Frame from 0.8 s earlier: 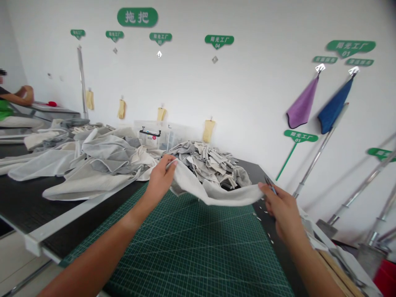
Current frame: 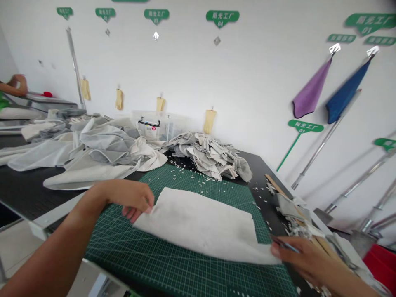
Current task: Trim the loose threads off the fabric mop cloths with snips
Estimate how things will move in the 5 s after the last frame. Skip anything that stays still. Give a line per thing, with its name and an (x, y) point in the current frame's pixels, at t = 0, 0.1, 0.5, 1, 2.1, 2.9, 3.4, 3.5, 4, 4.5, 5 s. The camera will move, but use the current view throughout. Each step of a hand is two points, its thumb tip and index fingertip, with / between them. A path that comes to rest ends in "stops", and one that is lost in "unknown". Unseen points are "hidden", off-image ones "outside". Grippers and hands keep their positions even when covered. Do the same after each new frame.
light grey mop cloth: (203, 224) (201, 237) (200, 236) (201, 227) (203, 227) (204, 229) stops
blue-handled thread snips: (286, 246) (284, 253) (246, 221) (200, 183) (196, 189) stops
left hand: (154, 208)/(150, 206) (158, 207)/(150, 209) (169, 198)/(163, 196) (181, 185)/(185, 183) (184, 187)/(186, 187) (185, 186)/(188, 187) (182, 186)/(185, 187) (182, 187)/(185, 187) (183, 187)/(186, 189) (185, 186)/(186, 187) (187, 188)/(188, 187)
right hand: (275, 248)/(281, 253) (272, 254)/(281, 259) (240, 226)/(242, 231) (196, 183)/(195, 182) (191, 188)/(189, 188) (190, 190)/(189, 190) (190, 189)/(190, 188) (190, 189)/(190, 189) (191, 190)/(189, 189) (190, 191)/(188, 187) (192, 188)/(190, 185)

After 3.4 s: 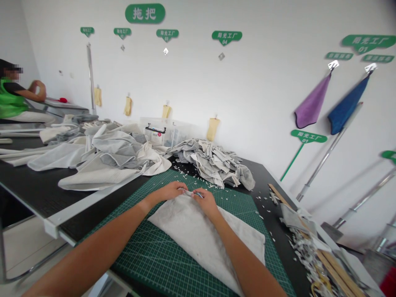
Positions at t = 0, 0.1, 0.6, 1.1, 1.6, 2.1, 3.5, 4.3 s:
left hand: (185, 192)/(188, 193) (185, 193)/(188, 193) (186, 193)/(189, 195) (189, 192)/(189, 193) (190, 193)/(192, 192) (188, 189)/(191, 185) (190, 191)/(193, 192) (190, 188)/(191, 189)

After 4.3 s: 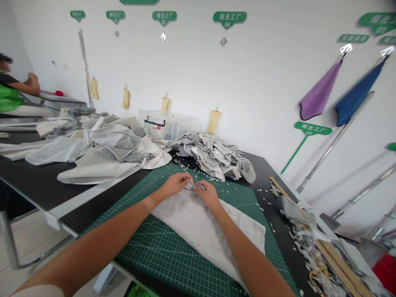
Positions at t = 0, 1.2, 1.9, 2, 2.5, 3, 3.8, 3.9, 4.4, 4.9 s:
light grey mop cloth: (207, 229) (207, 230) (207, 230) (207, 230) (207, 230) (207, 230) (208, 230) (208, 230) (209, 229) (210, 221)
blue-handled thread snips: (201, 187) (198, 184) (198, 184) (198, 184) (197, 184) (198, 186) (199, 183) (201, 184) (206, 185) (220, 169)
right hand: (196, 187)/(196, 187) (199, 184)/(196, 190) (197, 185)/(196, 190) (197, 185)/(197, 189) (198, 185)/(196, 190) (196, 186)/(196, 189) (198, 182)/(197, 186) (197, 182)/(197, 185) (198, 183)/(199, 186) (213, 169)/(215, 171)

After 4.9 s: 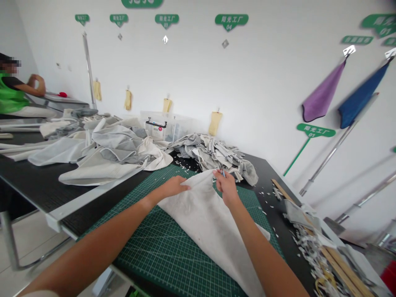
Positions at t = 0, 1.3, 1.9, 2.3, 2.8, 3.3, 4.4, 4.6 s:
light grey mop cloth: (212, 224) (231, 224) (211, 245) (209, 246) (208, 247) stops
blue-handled thread snips: (222, 172) (360, 179) (238, 186) (210, 188) (208, 193) stops
left hand: (190, 188)/(189, 188) (182, 136)/(184, 143) (197, 186)/(195, 187) (199, 189)/(199, 191) stops
right hand: (215, 171)/(217, 173) (330, 173)/(354, 191) unknown

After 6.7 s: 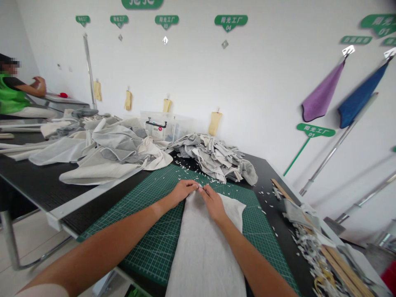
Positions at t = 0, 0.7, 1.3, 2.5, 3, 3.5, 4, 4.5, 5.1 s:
light grey mop cloth: (207, 247) (207, 247) (207, 247) (206, 203) (229, 183) (218, 228) (217, 230) (215, 230) (212, 228)
blue-handled thread snips: (204, 189) (204, 189) hidden (281, 162) (351, 165) (287, 205) (274, 214) (239, 199) (197, 183)
left hand: (199, 187)/(201, 188) (199, 187)/(200, 189) (202, 187)/(202, 189) (195, 190)/(196, 189) (171, 154)/(176, 165) (179, 190)/(182, 184) (181, 185)/(178, 185) (181, 187)/(180, 185) (186, 186)/(189, 183)

